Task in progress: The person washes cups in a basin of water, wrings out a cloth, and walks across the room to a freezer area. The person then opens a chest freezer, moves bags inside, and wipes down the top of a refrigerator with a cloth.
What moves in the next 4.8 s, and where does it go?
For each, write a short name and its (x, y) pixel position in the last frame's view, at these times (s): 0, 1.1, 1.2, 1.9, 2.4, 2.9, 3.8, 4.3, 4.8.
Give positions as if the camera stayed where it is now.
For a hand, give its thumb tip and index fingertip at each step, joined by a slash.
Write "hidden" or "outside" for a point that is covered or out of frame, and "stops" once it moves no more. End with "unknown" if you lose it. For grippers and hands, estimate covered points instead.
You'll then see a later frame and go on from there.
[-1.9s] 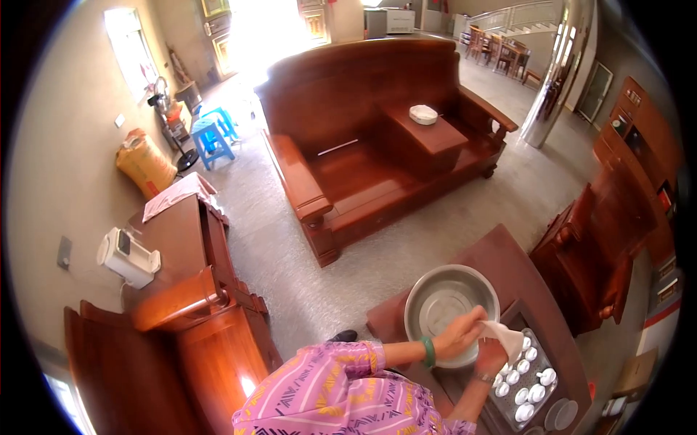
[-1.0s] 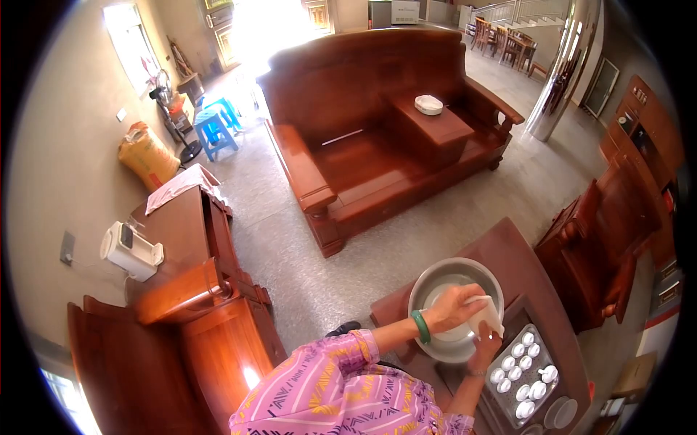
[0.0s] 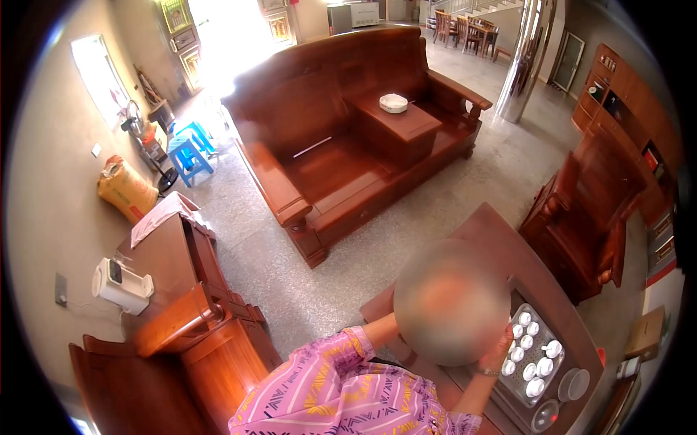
small white cloth: hidden (470, 311) (471, 311) (458, 317) (475, 417) outside (491, 422) stops
left hand: (475, 286)/(473, 284) (458, 279)/(454, 276) (459, 281)/(455, 276) (453, 290)/(453, 290) (479, 403)/(482, 402) (490, 429)/(491, 427) (503, 391)/(508, 390) (442, 300)/(446, 295) (399, 303)/(392, 290)
right hand: (499, 321)/(500, 313) (514, 319)/(511, 319) (515, 319)/(511, 321) (503, 341)/(500, 342) outside outside (513, 413)/(518, 413) (479, 346)/(481, 344) (474, 362)/(479, 359)

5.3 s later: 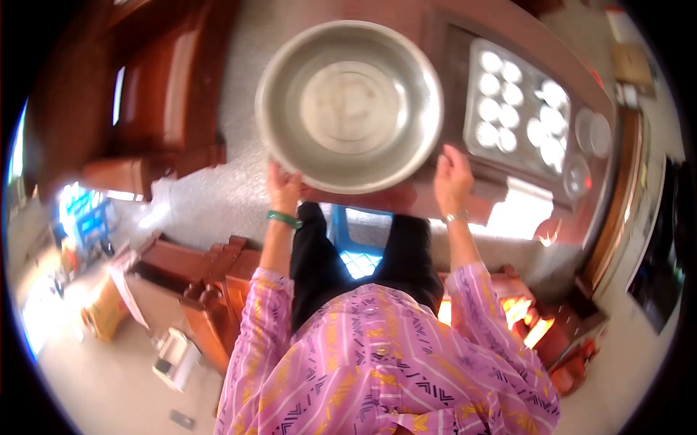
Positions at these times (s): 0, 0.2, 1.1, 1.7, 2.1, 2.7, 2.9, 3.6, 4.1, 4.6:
left hand: (300, 172)/(286, 156) (300, 173)/(290, 163) (200, 285)/(202, 283) (205, 292)/(208, 291) (191, 270)/(196, 270) (178, 264)/(183, 263) (176, 266)/(182, 263) (162, 266)/(166, 262) stops
right hand: (444, 158)/(447, 148) (349, 174)/(350, 162) (289, 155)/(293, 154) (275, 159)/(279, 155) (264, 153)/(270, 152) (146, 151)/(151, 154) (118, 188)/(122, 189) (107, 221)/(110, 216) (103, 230)/(106, 225) (110, 246)/(111, 242)

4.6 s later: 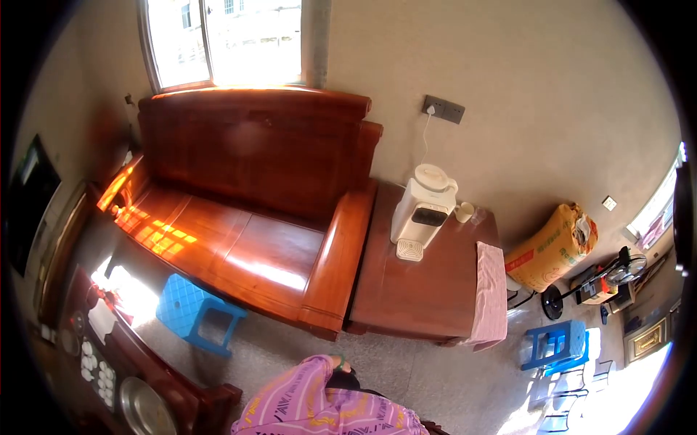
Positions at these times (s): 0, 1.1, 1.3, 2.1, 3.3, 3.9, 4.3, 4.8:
left hand: (349, 370)/(343, 373) (319, 357)/(314, 357) (326, 350)/(323, 353) (317, 354)/(311, 351) (383, 348)/(377, 349) (439, 343)/(434, 343) (485, 359)/(479, 359) (525, 347)/(517, 347)
right hand: (419, 413)/(418, 415) outside outside outside (421, 434)/(417, 434) outside (496, 430)/(493, 430) (515, 434)/(514, 433)

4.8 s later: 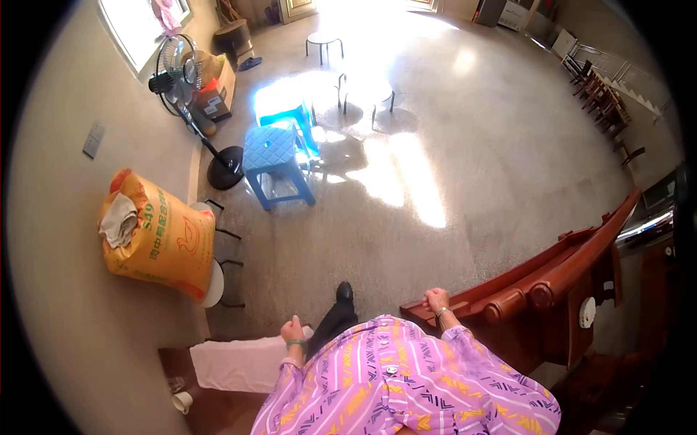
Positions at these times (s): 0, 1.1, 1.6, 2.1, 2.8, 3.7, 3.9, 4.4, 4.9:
left hand: (294, 315)/(297, 327) (330, 173)/(328, 183) (335, 131)/(337, 135) (394, 76)/(390, 83) (416, 56)/(415, 61) (444, 38)/(444, 42) (440, 35)/(440, 38) (440, 16)/(439, 18) (447, 18)/(448, 20)
right hand: (426, 291)/(424, 294) (439, 171)/(437, 173) (454, 150)/(454, 150) (479, 135)/(478, 135) (480, 82)/(481, 82) (493, 61)/(492, 61) (487, 54)/(487, 54) (488, 44)/(487, 44) (489, 35)/(489, 35)

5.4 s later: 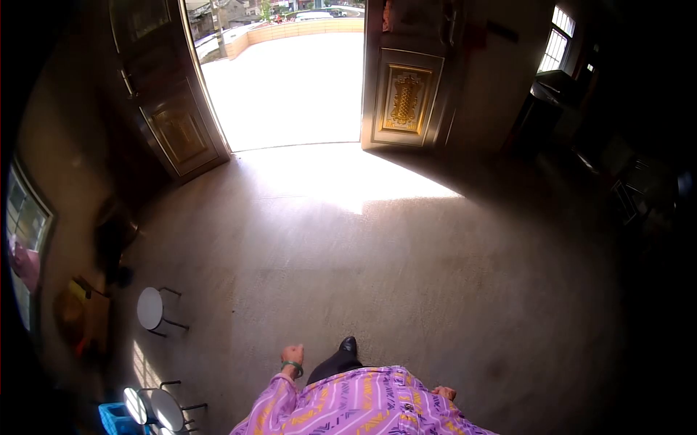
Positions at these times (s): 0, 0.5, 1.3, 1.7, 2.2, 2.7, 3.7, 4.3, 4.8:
left hand: (301, 346)/(299, 353) (307, 307)/(303, 311) (318, 291)/(315, 296) (316, 294)/(311, 301) (315, 302)/(311, 308) (321, 311)/(318, 315) (307, 299)/(310, 298) (300, 287)/(299, 292) (299, 286)/(296, 291)
right hand: (436, 387)/(434, 389) (444, 333)/(442, 336) (443, 289)/(440, 292) (436, 286)/(433, 290) (435, 291)/(433, 295) (435, 288)/(433, 293) (429, 290)/(426, 293) (426, 290)/(423, 293) (425, 295)/(421, 299)

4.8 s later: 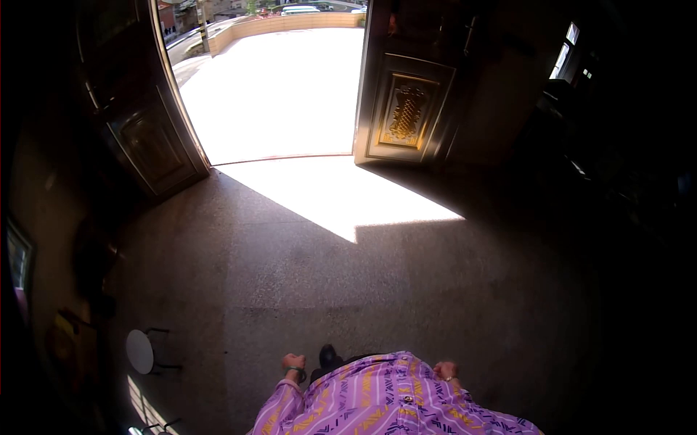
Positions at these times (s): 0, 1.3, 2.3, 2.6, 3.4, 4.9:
left hand: (302, 357)/(299, 361) (308, 355)/(306, 357) (307, 351)/(304, 354) (307, 349)/(303, 352) (310, 339)/(304, 345) (359, 316)/(352, 322)
right hand: (438, 363)/(434, 367) (440, 363)/(434, 367) (439, 360)/(434, 365) (437, 361)/(432, 366) (441, 364)/(433, 371) (473, 347)/(465, 352)

